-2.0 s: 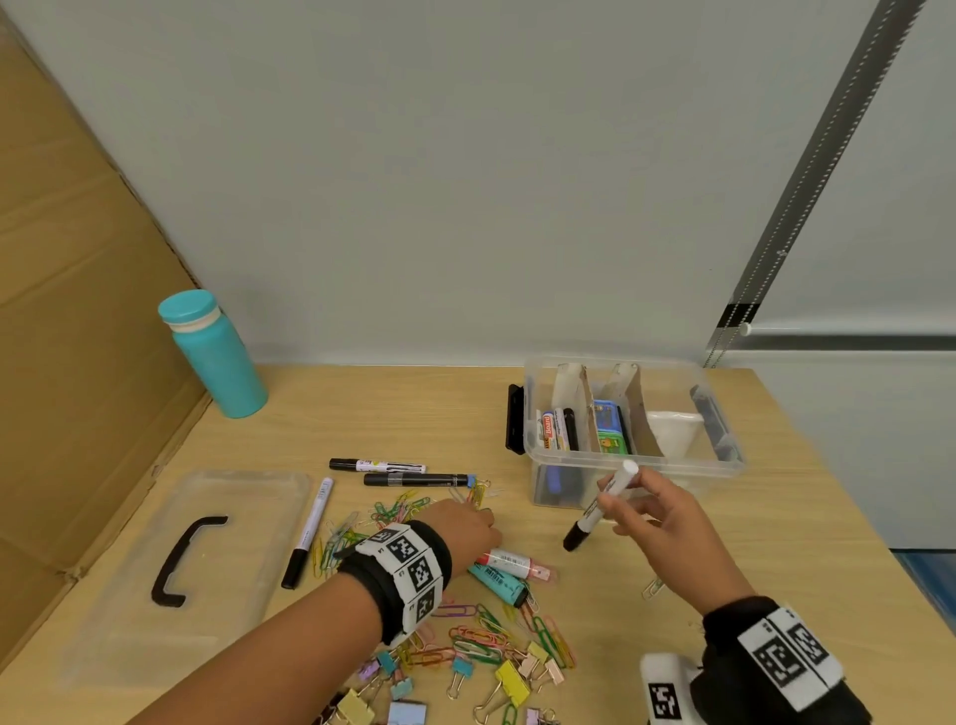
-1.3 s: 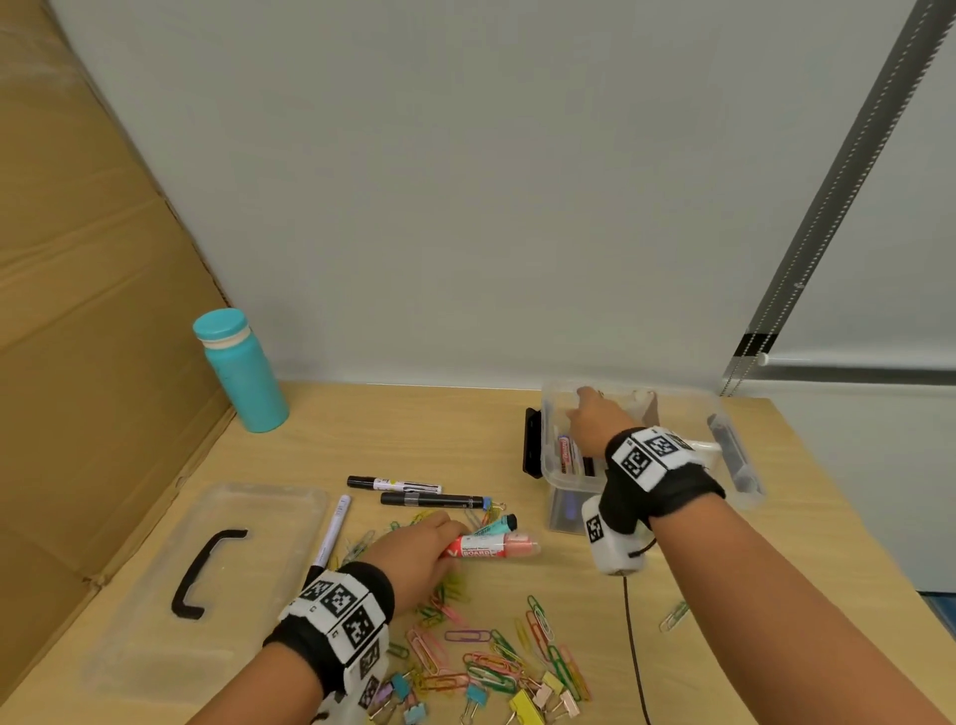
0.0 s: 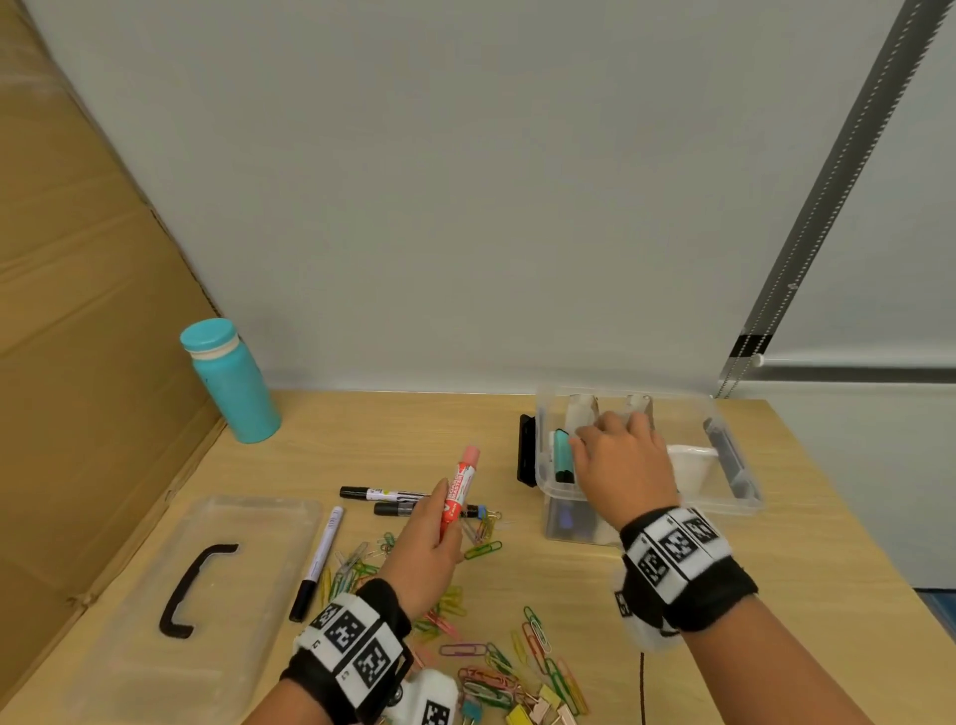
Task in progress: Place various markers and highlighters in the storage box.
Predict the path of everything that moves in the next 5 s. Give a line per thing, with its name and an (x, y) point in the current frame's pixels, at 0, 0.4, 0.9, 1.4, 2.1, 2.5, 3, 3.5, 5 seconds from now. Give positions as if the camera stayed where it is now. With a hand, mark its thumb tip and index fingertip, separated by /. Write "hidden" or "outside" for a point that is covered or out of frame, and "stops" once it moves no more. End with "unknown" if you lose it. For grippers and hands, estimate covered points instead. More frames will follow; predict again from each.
red marker with pink cap: (459, 487) (569, 426) (578, 446) (586, 464) stops
pale lavender marker with black cap: (317, 562) (317, 562) (317, 562) (336, 516) (342, 467) (385, 484) (385, 496) (389, 513) (447, 463)
white printed marker with black cap: (385, 495) (385, 495) (385, 495) (385, 495) (385, 495) (399, 500) (409, 497) (414, 501) (589, 383)
black marker with blue end: (423, 510) (423, 510) (423, 510) (423, 510) (411, 510) (424, 511) (564, 480) (566, 410) (574, 457)
left hand: (463, 513)/(459, 465) (552, 494)/(570, 409) (592, 484)/(595, 431) (360, 548)/(353, 511) (328, 504)/(331, 483) (360, 491)/(379, 493) (374, 504)/(377, 507) (390, 523)/(392, 524) (452, 483)/(461, 504)
right hand: (573, 437)/(579, 437) (675, 473)/(717, 458) (681, 475)/(719, 466) (655, 481)/(674, 441) (467, 524)/(451, 497) (453, 512)/(454, 505) (568, 442)/(556, 427) (561, 431)/(573, 411) (582, 405)/(588, 399)

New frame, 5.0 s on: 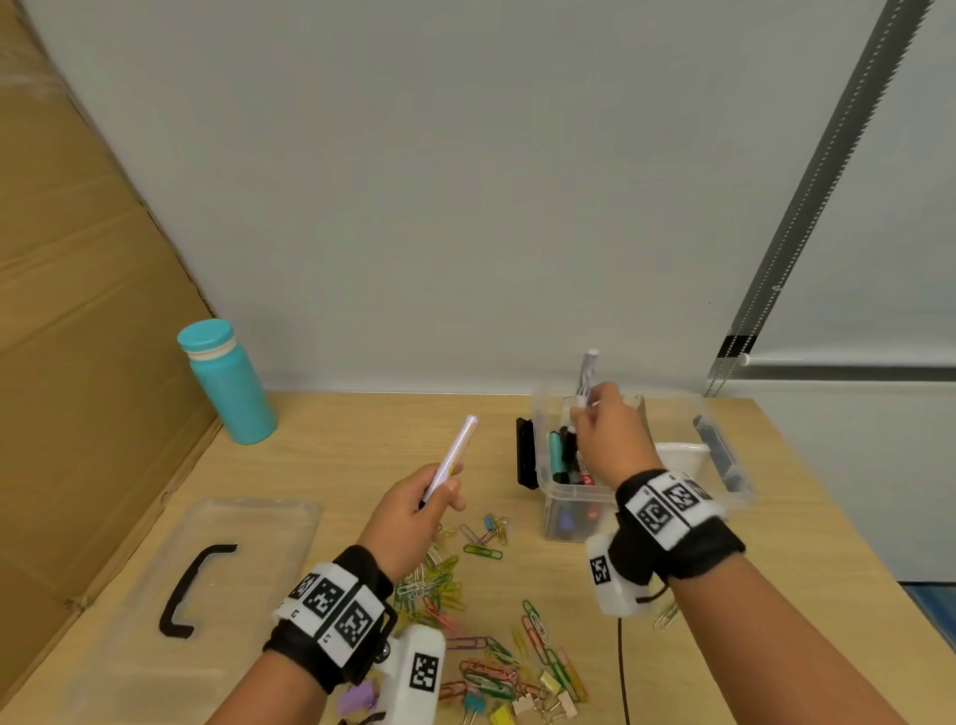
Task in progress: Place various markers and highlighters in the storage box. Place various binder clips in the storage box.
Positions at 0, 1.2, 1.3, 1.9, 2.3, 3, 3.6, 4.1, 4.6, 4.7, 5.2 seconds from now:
pale lavender marker with black cap: (450, 459) hidden hidden (559, 452) stops
white printed marker with black cap: (586, 381) hidden hidden (548, 454) stops
large black binder clip: (328, 658) (328, 658) (328, 658) (327, 659) (326, 659) (316, 607) (288, 639) (339, 623) (391, 607) (418, 601) (481, 596)
mint green binder clip: (300, 675) (300, 675) (300, 675) (300, 675) (300, 675) (300, 675) (298, 651) (304, 647) (413, 605) (439, 599) (505, 593)
large purple binder clip: (357, 697) (357, 697) (357, 697) (357, 697) (357, 697) (357, 697) (357, 697) (368, 683) (551, 641) (601, 617) (707, 422)
small pale pink binder clip: hidden hidden hidden hidden hidden (345, 656) (345, 656) (373, 644) (536, 578) (624, 568) (624, 568)
left hand: (454, 479)/(463, 500) (584, 465)/(571, 416) (587, 459)/(569, 436) (508, 490)/(520, 454) (340, 670)/(326, 631) (325, 618)/(325, 611) (313, 654)/(326, 623) (317, 654)/(320, 624) (428, 612)/(420, 589) (454, 606)/(445, 583) (515, 602)/(506, 578)
right hand: (579, 402)/(584, 397) (686, 478)/(732, 459) (686, 479)/(732, 459) (691, 480)/(734, 462) (668, 484)/(707, 446) (398, 687)/(390, 673) (412, 625)/(393, 640) (347, 686)/(381, 659) (533, 610)/(546, 639) (581, 585)/(596, 607) (688, 401)/(702, 425)

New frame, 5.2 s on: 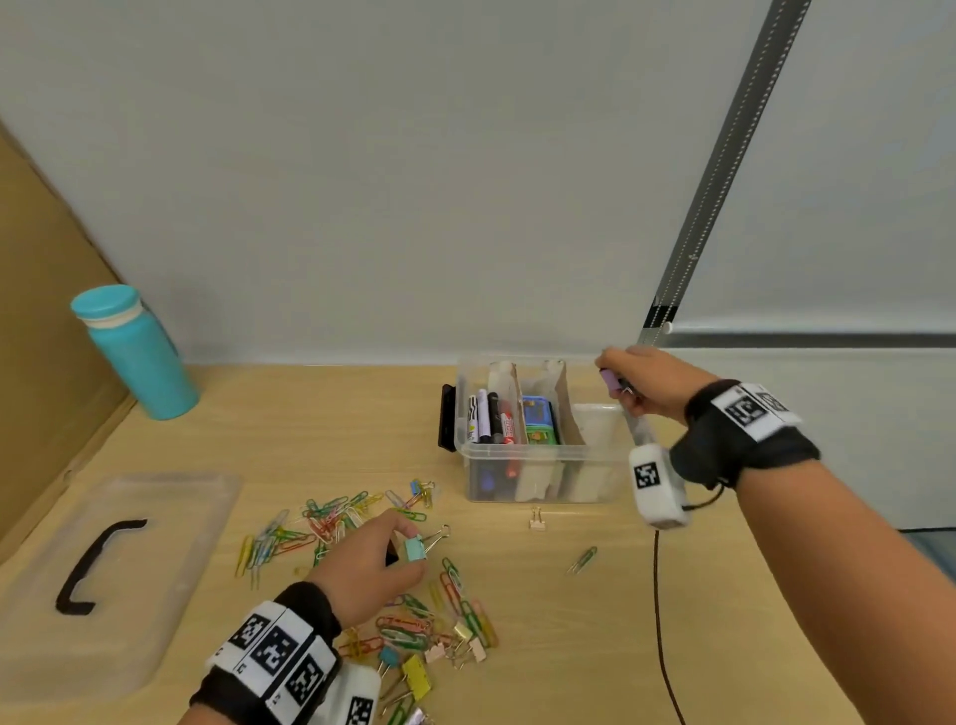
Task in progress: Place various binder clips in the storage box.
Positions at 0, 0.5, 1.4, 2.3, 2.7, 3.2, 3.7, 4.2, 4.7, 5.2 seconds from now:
large black binder clip: (391, 553) (412, 550) hidden hidden hidden hidden hidden hidden hidden hidden
mint green binder clip: (415, 549) (437, 544) hidden hidden hidden hidden hidden hidden hidden hidden
bright yellow binder clip: (417, 677) (417, 677) (417, 677) (416, 666) (389, 592) hidden hidden hidden (365, 577) (395, 563)
small pink binder clip: (435, 653) (435, 653) (435, 653) (435, 653) (435, 653) (432, 655) (430, 658) (418, 603) (396, 563) (432, 540)
left hand: (426, 557)/(419, 535) (453, 557)/(445, 532) (584, 376)/(595, 359) (433, 684)/(425, 640) (411, 614)/(417, 586) (425, 656)/(456, 630) (427, 665)/(445, 642) (426, 620)/(424, 598) (403, 571)/(401, 559) (442, 546)/(439, 533)
right hand: (595, 361)/(607, 382) (624, 378)/(619, 373) (626, 435)/(641, 406) (542, 533)/(525, 519) (523, 548)/(522, 549) (472, 645)/(496, 649) (471, 665)/(483, 646) (491, 602)/(489, 617) (470, 623)/(465, 618) (596, 381)/(599, 381)

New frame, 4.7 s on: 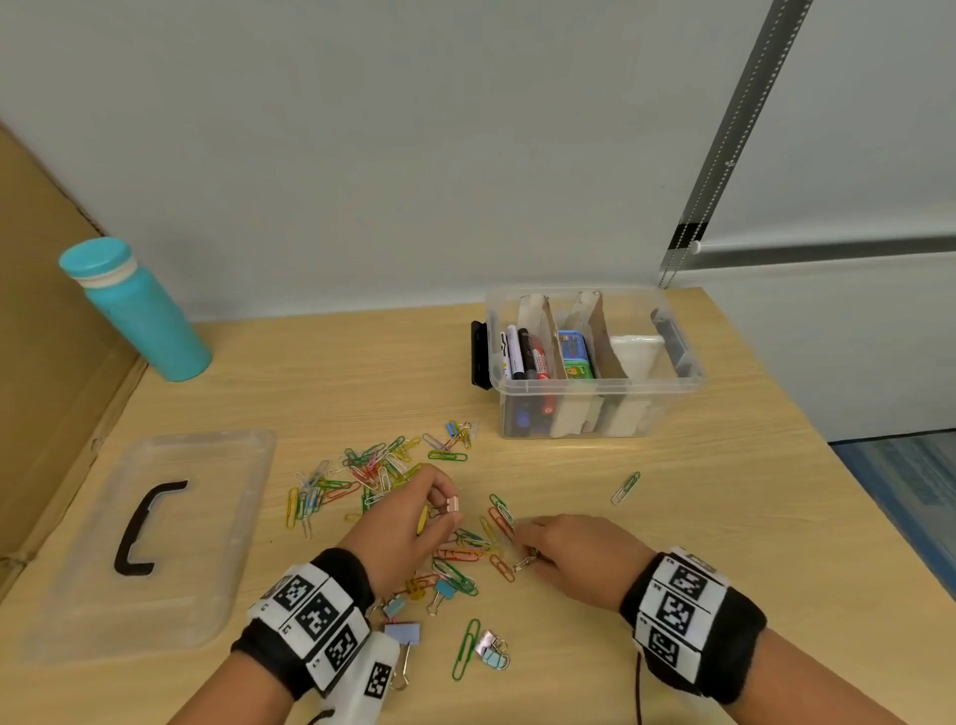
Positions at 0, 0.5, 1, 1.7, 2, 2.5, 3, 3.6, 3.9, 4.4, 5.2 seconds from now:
clear plastic storage box: (589, 362) (589, 362) (579, 366) (579, 370) stops
bright yellow binder clip: (423, 519) (454, 503) (487, 486) hidden hidden hidden hidden hidden hidden hidden hidden
small pink binder clip: (451, 504) (484, 479) (517, 472) hidden hidden hidden hidden hidden hidden hidden hidden
large periwinkle binder clip: (402, 634) (402, 634) (402, 634) (402, 634) (402, 634) (402, 634) (403, 636) (397, 583) (356, 539) hidden hidden
small pastel binder clip cluster: (491, 650) (491, 650) (491, 650) (491, 650) (491, 650) (491, 650) (492, 651) (522, 606) hidden hidden hidden
teal blue binder clip: (444, 589) (444, 589) (444, 589) (444, 589) (444, 589) (444, 589) (444, 589) (444, 589) (447, 586) (455, 572) (632, 343)
small light blue binder clip: (393, 605) (393, 605) (393, 605) (393, 605) (393, 605) (393, 605) (393, 605) (393, 605) (393, 605) (396, 565) (402, 501)
left hand: (459, 511)/(456, 499) (496, 483)/(490, 472) (528, 482)/(525, 472) (648, 337)/(631, 322) (640, 312)/(634, 303) (465, 471)/(476, 457) (413, 647)/(422, 612) (404, 602)/(425, 574) (361, 548)/(368, 539) (397, 596)/(396, 578) (402, 514)/(398, 501)
right hand: (528, 552)/(522, 548) (638, 306)/(640, 306) (659, 336)/(661, 308) (658, 374)/(677, 336) (656, 374)/(674, 339) (655, 383)/(658, 343) (482, 696)/(488, 630) (516, 590)/(496, 584) (457, 591)/(439, 580) (446, 580)/(442, 565) (622, 352)/(621, 358)

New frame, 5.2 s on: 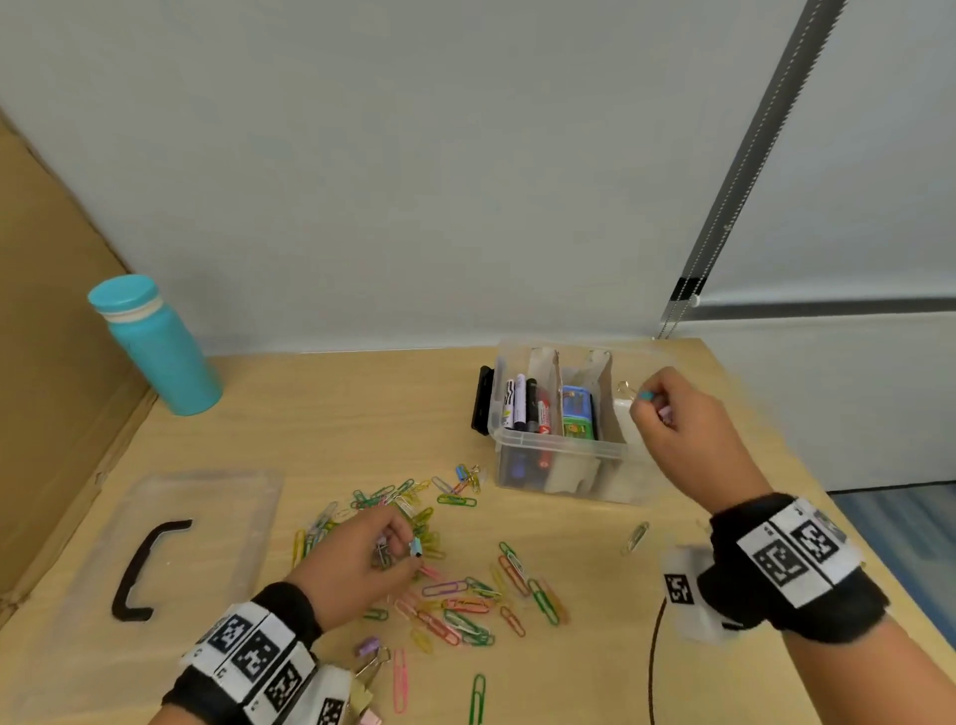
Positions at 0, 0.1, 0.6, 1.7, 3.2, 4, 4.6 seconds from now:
teal blue binder clip: (645, 396) (655, 366) hidden hidden hidden hidden hidden
small light blue binder clip: (415, 547) (424, 538) (457, 529) hidden hidden hidden hidden
large pink binder clip: hidden hidden hidden hidden (354, 722) (416, 624) hidden
black binder clip: hidden hidden hidden hidden outside (280, 665) hidden
pale yellow binder clip: (360, 695) (360, 695) (360, 695) (360, 695) (360, 695) (360, 695) (361, 658)
left hand: (415, 561)/(411, 548) (423, 550)/(419, 539) (456, 543)/(450, 532) (638, 373)/(649, 360) (321, 692)/(346, 664) (305, 670)/(325, 639) (347, 615)/(386, 594)
right hand: (637, 405)/(636, 411) (648, 371)/(652, 377) (659, 364)/(640, 355) (673, 428)/(688, 387) outside/(344, 705) (420, 648)/(409, 594) (376, 660)/(349, 618)

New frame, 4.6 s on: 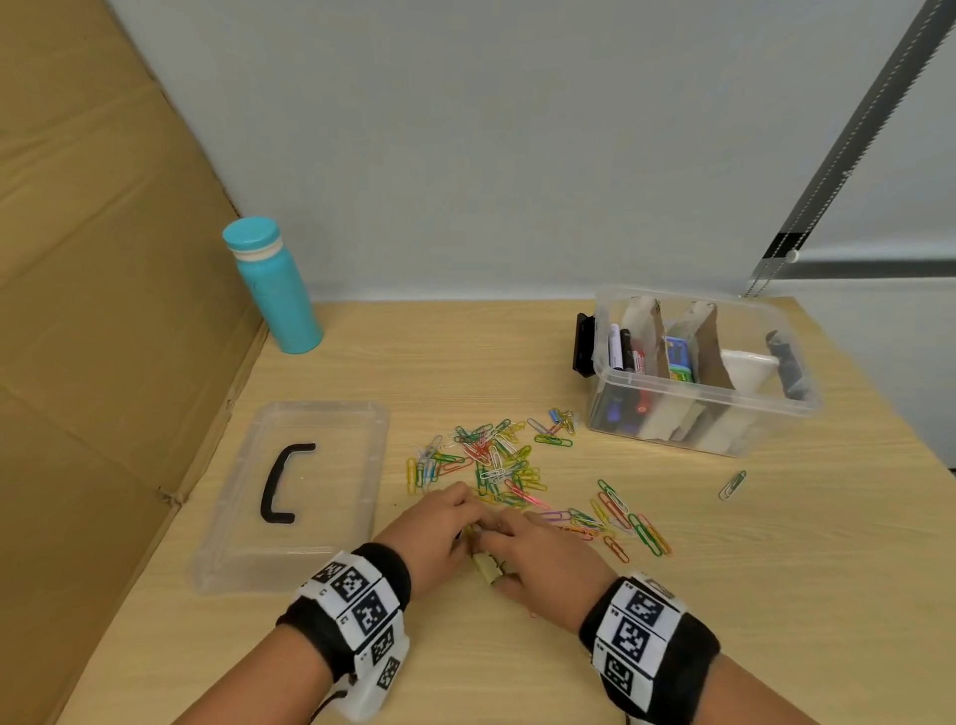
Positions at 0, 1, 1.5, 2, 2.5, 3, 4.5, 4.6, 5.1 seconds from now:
black binder clip: hidden (440, 513) (423, 517) (431, 520) (443, 515) (462, 511) (570, 488) (624, 446) hidden
small purple binder clip: hidden (455, 505) (431, 508) (438, 510) (450, 505) (469, 499) (574, 473) (628, 431) hidden
small blue binder clip: (556, 416) (555, 415) (546, 450) (544, 444) (544, 444) hidden hidden hidden hidden
left hand: (468, 530)/(501, 516) (458, 515)/(477, 496) (441, 512)/(442, 506) (451, 516)/(449, 513) (461, 510)/(461, 508) (483, 505)/(482, 503) (588, 482)/(592, 481) (645, 442)/(651, 444) (755, 342)/(750, 303)
right hand: (497, 571)/(469, 534) (573, 421)/(563, 401) (563, 440)/(559, 443) (558, 439)/(554, 431) (576, 448)/(576, 441) (545, 439)/(542, 429) (782, 352)/(777, 332) (774, 363)/(785, 332) (783, 358)/(797, 323)

